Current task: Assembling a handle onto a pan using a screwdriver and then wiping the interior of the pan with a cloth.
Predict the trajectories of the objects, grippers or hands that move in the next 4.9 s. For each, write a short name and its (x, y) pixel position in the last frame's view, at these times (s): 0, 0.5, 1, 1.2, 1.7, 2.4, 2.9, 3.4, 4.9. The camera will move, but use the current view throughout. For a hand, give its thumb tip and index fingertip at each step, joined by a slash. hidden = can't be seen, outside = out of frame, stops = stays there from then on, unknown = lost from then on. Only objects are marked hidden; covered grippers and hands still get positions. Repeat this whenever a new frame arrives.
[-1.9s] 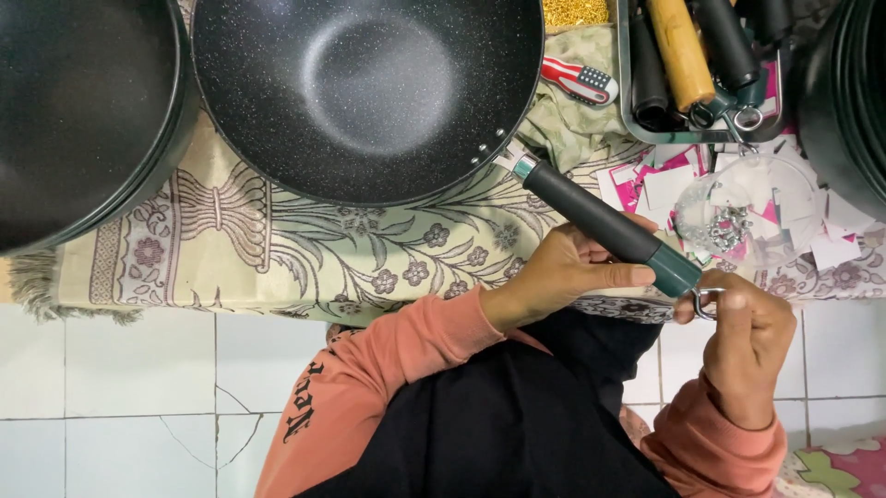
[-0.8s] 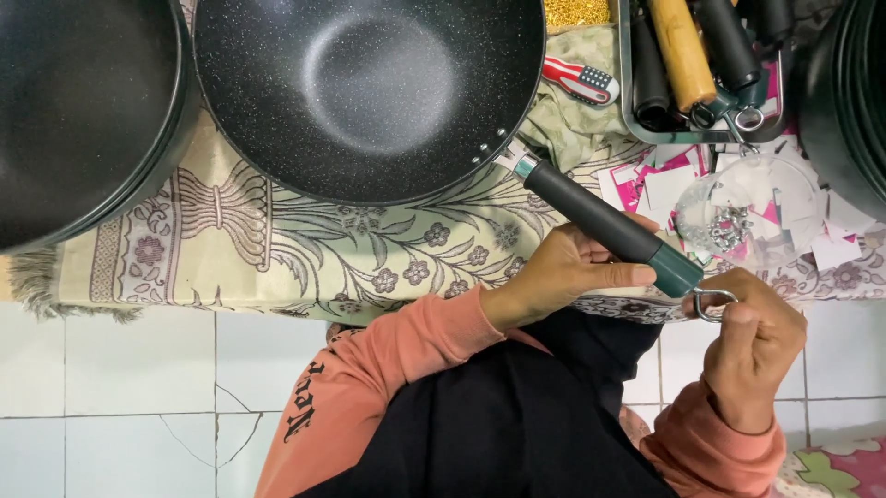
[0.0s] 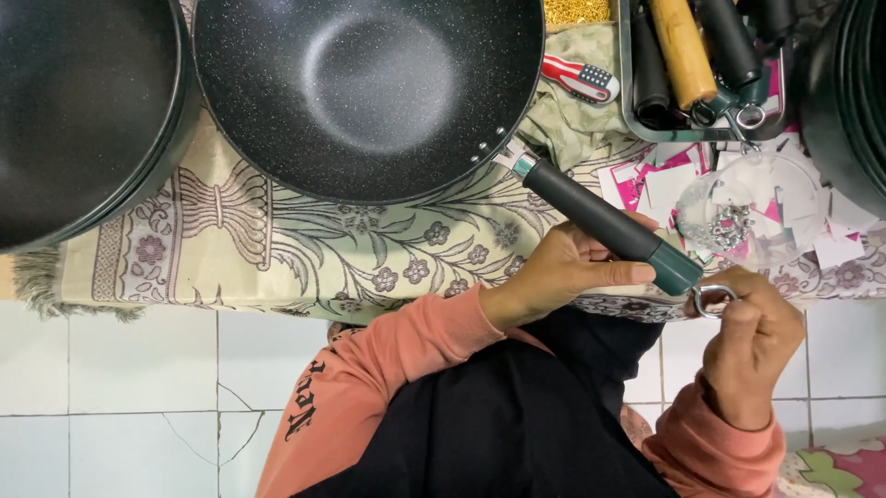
right hand: (745, 305)/(698, 291) (727, 294)/(695, 311) (689, 320)/(728, 287) (717, 309)/(714, 284) (681, 316)/(731, 278) (741, 303)/(674, 316) (722, 298)/(700, 301) (677, 323)/(731, 287) (703, 314)/(712, 285)

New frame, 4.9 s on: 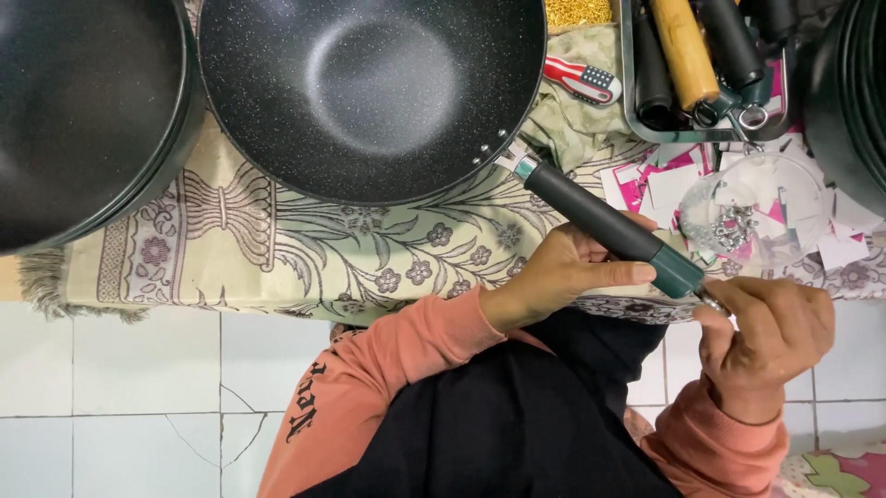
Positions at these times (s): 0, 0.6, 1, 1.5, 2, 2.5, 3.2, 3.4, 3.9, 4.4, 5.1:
right hand: (701, 314)/(711, 285) (673, 315)/(721, 276) (734, 304)/(669, 314) (708, 299)/(701, 292) (676, 319)/(730, 279) (717, 320)/(689, 308) (713, 272)/(681, 321) (672, 318)/(730, 278) (732, 297)/(677, 323) (690, 309)/(716, 286) (669, 312)/(717, 289)

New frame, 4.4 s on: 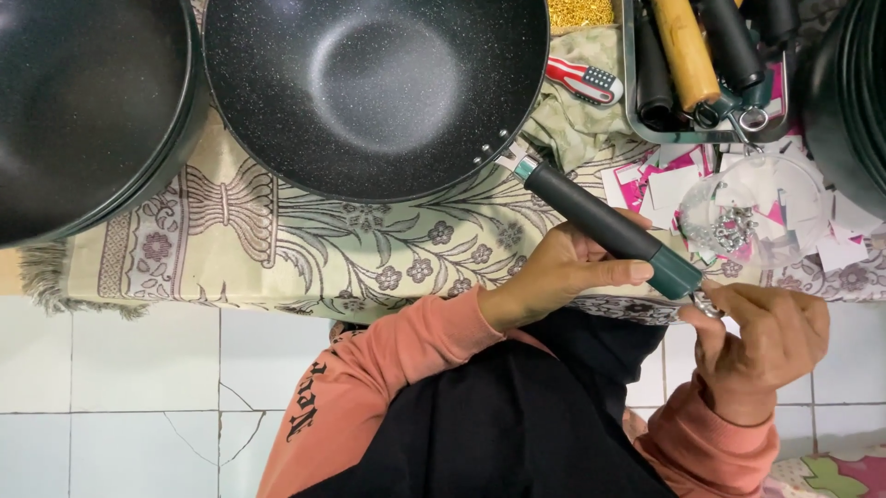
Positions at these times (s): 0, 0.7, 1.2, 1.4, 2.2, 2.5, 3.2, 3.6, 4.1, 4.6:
silver ring bolt: (705, 303) (702, 303) (701, 301) (700, 304) (702, 300) (708, 289) (711, 288) (712, 282) stops
left hand: (641, 274)/(649, 228) (642, 275)/(646, 229) (643, 272)/(647, 226) (646, 287)/(666, 229) (655, 283)/(674, 246) (659, 270)/(673, 234) stops
right hand: (690, 310)/(716, 288) (669, 314)/(717, 291) (728, 285)/(693, 317) (734, 281)/(691, 318) (726, 288)/(690, 315) (678, 313)/(724, 271) (686, 311)/(724, 262) (715, 294)/(699, 291) (730, 268)/(671, 320) (714, 289)/(711, 275)

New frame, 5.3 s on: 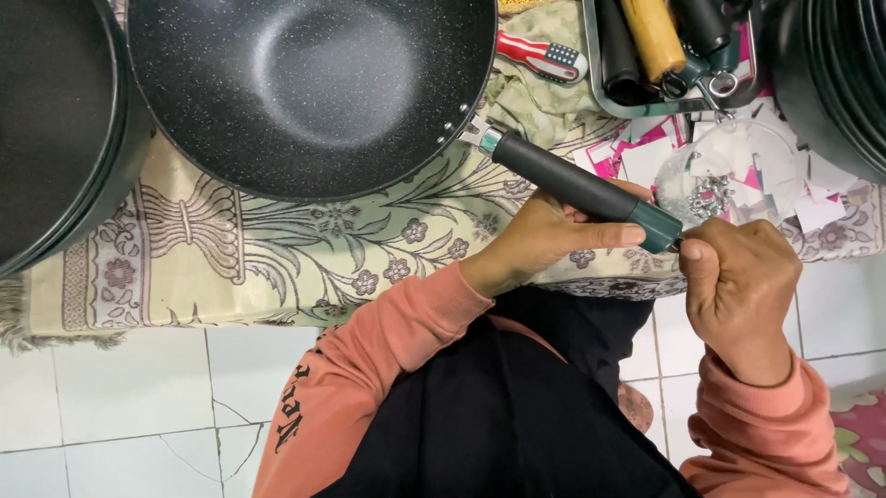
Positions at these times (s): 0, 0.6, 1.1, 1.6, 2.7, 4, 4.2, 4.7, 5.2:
left hand: (637, 238)/(647, 197) (640, 238)/(652, 199) (593, 247)/(605, 188) (581, 120)/(561, 35) (571, 116)/(548, 34) (559, 120)/(561, 108) (561, 122)/(565, 111) (551, 117)/(557, 92) (553, 113)/(559, 96)
right hand: (698, 244)/(693, 269) (702, 214)/(666, 282) (698, 189)/(672, 221) outside outside (575, 117)/(565, 109) (620, 125)/(614, 118) (650, 143)/(641, 157) (631, 144)/(630, 154)

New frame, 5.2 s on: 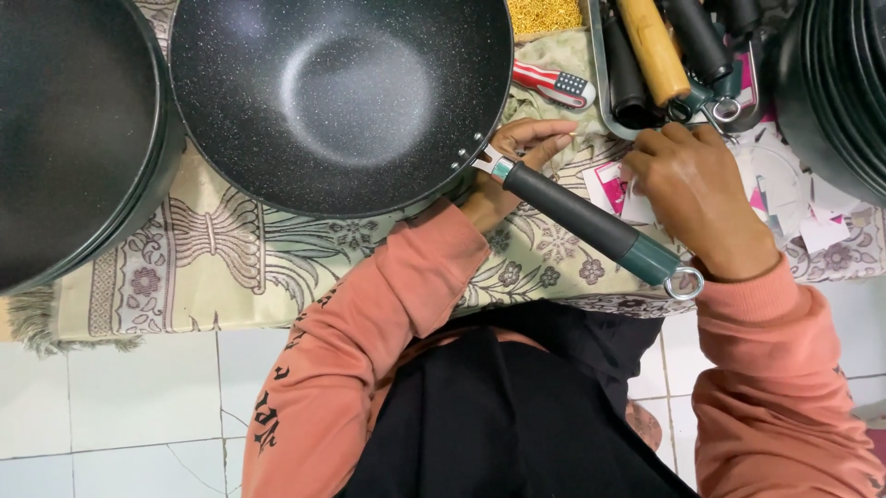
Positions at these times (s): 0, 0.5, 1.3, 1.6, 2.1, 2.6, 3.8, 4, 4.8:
small gold pin: (573, 134) hidden hidden hidden hidden (550, 108) (555, 123) (555, 129) (495, 239)
small white paper tag: hidden (628, 98) (570, 105) (563, 110) (558, 112) (595, 101) (595, 134) (602, 137) (544, 255)
left hand: (568, 140)/(573, 125) (558, 127)/(564, 102) (552, 102)/(555, 96) (551, 109)/(554, 102) (549, 106)/(552, 100) (543, 114)/(555, 94) (561, 119)/(559, 87) (562, 121)/(562, 91) (489, 229)/(481, 217)
right hand: (641, 169)/(641, 179) (641, 90)/(659, 49) (570, 103)/(590, 70) (569, 101)/(559, 94) (554, 106)/(562, 107) (595, 95)/(601, 73) (560, 127)/(561, 117) (560, 129)/(562, 123) (509, 244)/(510, 234)

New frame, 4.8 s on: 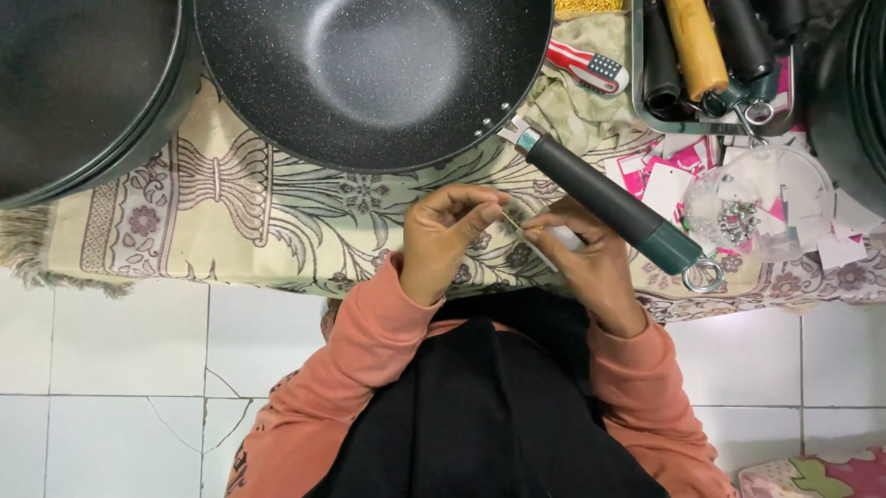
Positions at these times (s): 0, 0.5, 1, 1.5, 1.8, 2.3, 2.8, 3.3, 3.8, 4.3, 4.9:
small white paper tag: (559, 241) (524, 226) (538, 218) (538, 210) (537, 212) (544, 210) (527, 186) (527, 186) (532, 195) (521, 199) (519, 197)
left hand: (507, 208)/(500, 196) (519, 228)/(507, 182) (520, 213)/(517, 183) (521, 205)/(521, 181) (521, 202)/(518, 177) (528, 205)/(528, 181) (531, 211)/(525, 188) (525, 201)/(507, 160) (529, 212)/(516, 181) (519, 206)/(516, 192) (517, 206)/(517, 190)
right hand: (525, 227)/(526, 218) (518, 225)/(529, 188) (538, 211)/(547, 202) (539, 208)/(559, 208) (541, 211)/(569, 211) (538, 206)/(557, 202) (523, 228)/(538, 193) (547, 210)/(543, 202) (550, 206)/(541, 193) (532, 193)/(529, 185) (530, 199)/(526, 189)

